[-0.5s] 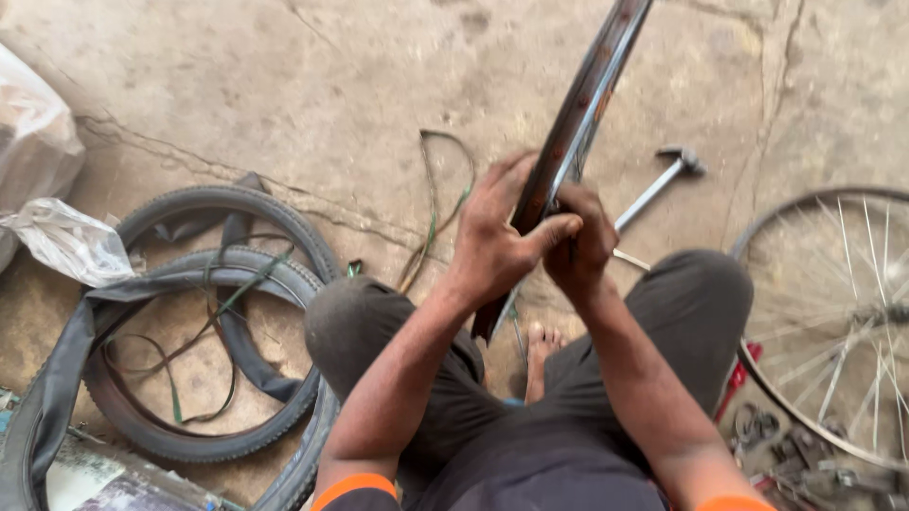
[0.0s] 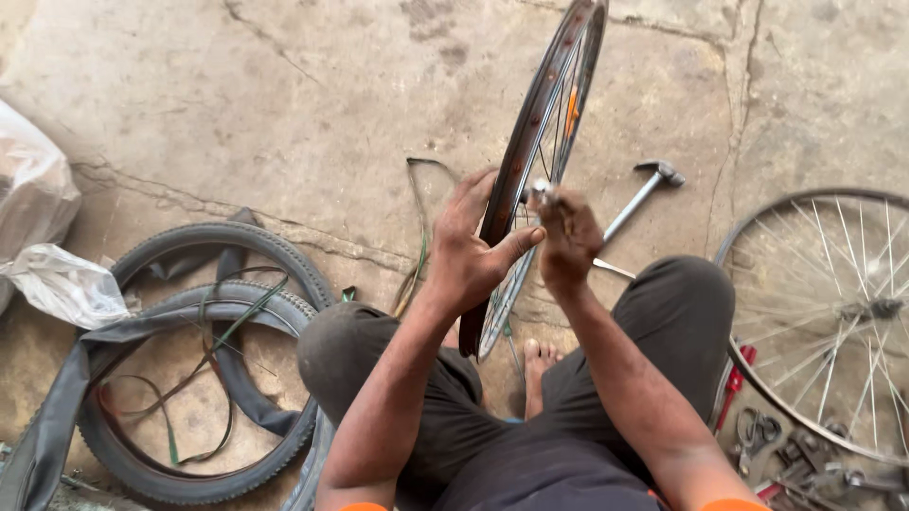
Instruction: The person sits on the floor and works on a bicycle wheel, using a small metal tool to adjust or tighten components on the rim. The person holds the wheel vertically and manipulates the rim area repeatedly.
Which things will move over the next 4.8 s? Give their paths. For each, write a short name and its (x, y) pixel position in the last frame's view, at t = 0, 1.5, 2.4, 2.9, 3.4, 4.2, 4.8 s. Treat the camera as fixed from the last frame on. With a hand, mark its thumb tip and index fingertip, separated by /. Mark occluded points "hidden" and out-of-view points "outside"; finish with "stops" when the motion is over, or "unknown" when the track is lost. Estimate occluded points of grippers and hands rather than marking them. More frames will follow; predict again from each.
rusty bicycle wheel with orange reflector: (537, 173) (511, 169) (521, 178) stops
small metal spoke wrench: (541, 190) (506, 198) hidden hidden hidden hidden hidden
left hand: (541, 231)/(511, 168) (524, 230)/(479, 146) (539, 239)/(503, 153) (545, 240)/(505, 154) (554, 241)/(510, 159) (543, 237)/(498, 152) (559, 245)/(509, 159)
right hand: (540, 209)/(540, 194) (508, 205)/(502, 191) (517, 183)/(502, 183) (511, 213)/(519, 190) (527, 212)/(513, 189) (505, 225)/(502, 185) (526, 219)/(516, 207)

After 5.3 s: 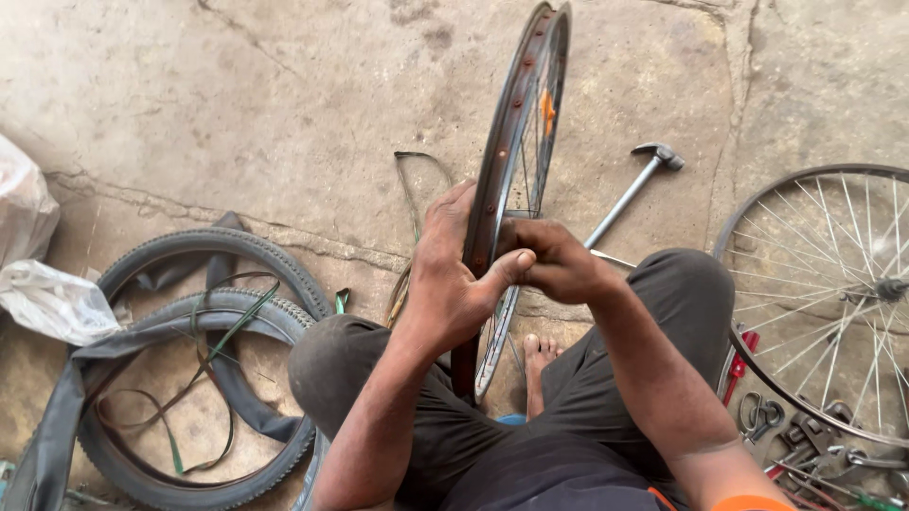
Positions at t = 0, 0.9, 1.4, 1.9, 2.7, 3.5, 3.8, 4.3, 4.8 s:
rusty bicycle wheel with orange reflector: (511, 202) (507, 208) (524, 213) (526, 185) (521, 181) (517, 177) (531, 178) (513, 181) (514, 182)
small metal spoke wrench: hidden hidden hidden (523, 210) (499, 232) (501, 239) (506, 236) (513, 232) (516, 225)
left hand: (526, 258)/(486, 181) (535, 260)/(498, 198) (530, 261)/(496, 211) (521, 255)/(497, 205) (475, 217)/(481, 183) (484, 214)/(488, 176) (551, 250)/(507, 176) (534, 241)/(486, 171) (540, 246)/(491, 173)
right hand: (498, 270)/(499, 256) (512, 261)/(486, 243) (504, 252)/(497, 243) (515, 214)/(519, 205) (496, 241)/(490, 225) (497, 243)/(498, 224) (495, 228)/(509, 224) (514, 243)/(511, 226) (503, 236)/(495, 215)

